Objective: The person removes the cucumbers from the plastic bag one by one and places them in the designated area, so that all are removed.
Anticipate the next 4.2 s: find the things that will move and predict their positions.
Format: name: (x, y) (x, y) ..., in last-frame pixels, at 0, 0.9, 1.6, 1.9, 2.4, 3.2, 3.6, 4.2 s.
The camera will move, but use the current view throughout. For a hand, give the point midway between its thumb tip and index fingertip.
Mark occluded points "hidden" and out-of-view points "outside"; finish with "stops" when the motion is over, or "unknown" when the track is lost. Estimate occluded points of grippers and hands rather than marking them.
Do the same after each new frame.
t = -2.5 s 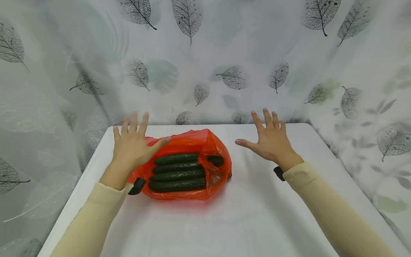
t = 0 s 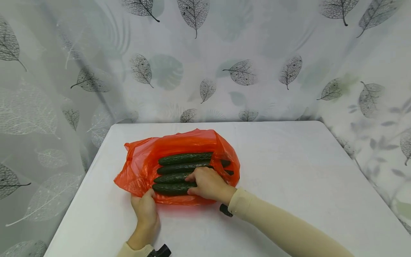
long dark green cucumber: (186, 188) (188, 192) (187, 184) (180, 175) (207, 140) (275, 109) (272, 130) (290, 145)
right hand: (187, 186) (192, 191) (189, 184) (185, 176) (205, 140) (267, 117) (273, 133) (283, 146)

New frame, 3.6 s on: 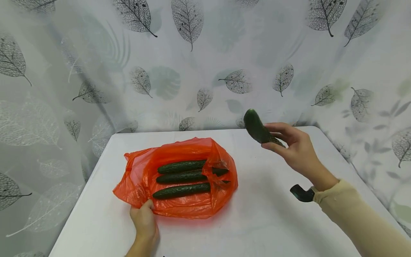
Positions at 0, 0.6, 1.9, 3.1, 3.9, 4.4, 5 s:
long dark green cucumber: (262, 133) (284, 148) (285, 159) stops
right hand: (266, 137) (278, 150) (282, 160) (252, 143) (190, 156) (181, 150) (177, 180)

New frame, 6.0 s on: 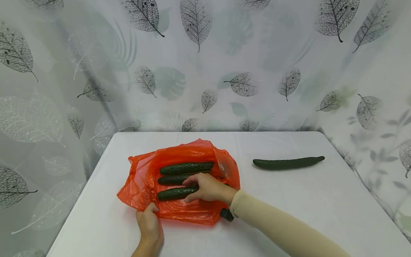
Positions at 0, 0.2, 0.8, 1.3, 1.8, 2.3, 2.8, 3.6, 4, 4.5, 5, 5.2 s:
tapered dark green cucumber: (189, 191) (189, 192) (191, 194) (191, 192) (190, 190) (183, 178) (195, 159) (236, 120) (246, 126) (258, 145) (279, 164) (288, 169)
right hand: (185, 193) (185, 194) (187, 196) (187, 194) (187, 190) (185, 179) (195, 156) (234, 122) (247, 125) (258, 145) (275, 165) (282, 169)

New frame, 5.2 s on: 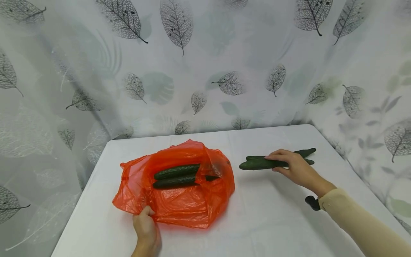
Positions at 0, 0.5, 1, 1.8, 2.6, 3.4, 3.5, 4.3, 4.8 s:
tapered dark green cucumber: (275, 163) (284, 166) stops
right hand: (272, 165) (279, 168) (279, 170) (281, 169) (250, 157) (187, 165) (180, 165) (164, 162) (170, 177)

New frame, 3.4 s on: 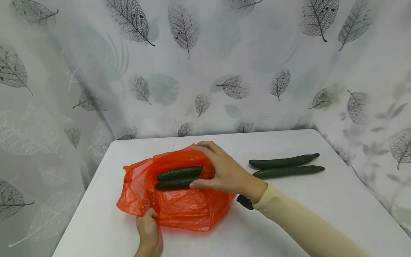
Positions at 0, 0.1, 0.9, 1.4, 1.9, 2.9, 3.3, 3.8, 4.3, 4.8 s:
thick dark green cucumber: (185, 183) (185, 183) (185, 183) (185, 183) (184, 183) (187, 188) (186, 186) (183, 181) (182, 165) (194, 152)
right hand: (192, 167) (185, 167) (169, 163) (174, 178) (181, 183) (187, 188) (186, 187) (183, 183) (183, 170) (193, 158)

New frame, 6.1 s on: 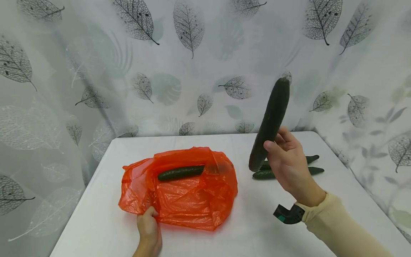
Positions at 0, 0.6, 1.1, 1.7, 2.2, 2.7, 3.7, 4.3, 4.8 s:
thick dark green cucumber: (270, 125) (258, 154) (268, 169) (285, 178) (289, 180) stops
right hand: (267, 134) (260, 157) (267, 170) (280, 181) (286, 184) (287, 184) (280, 180) (245, 175) (197, 179)

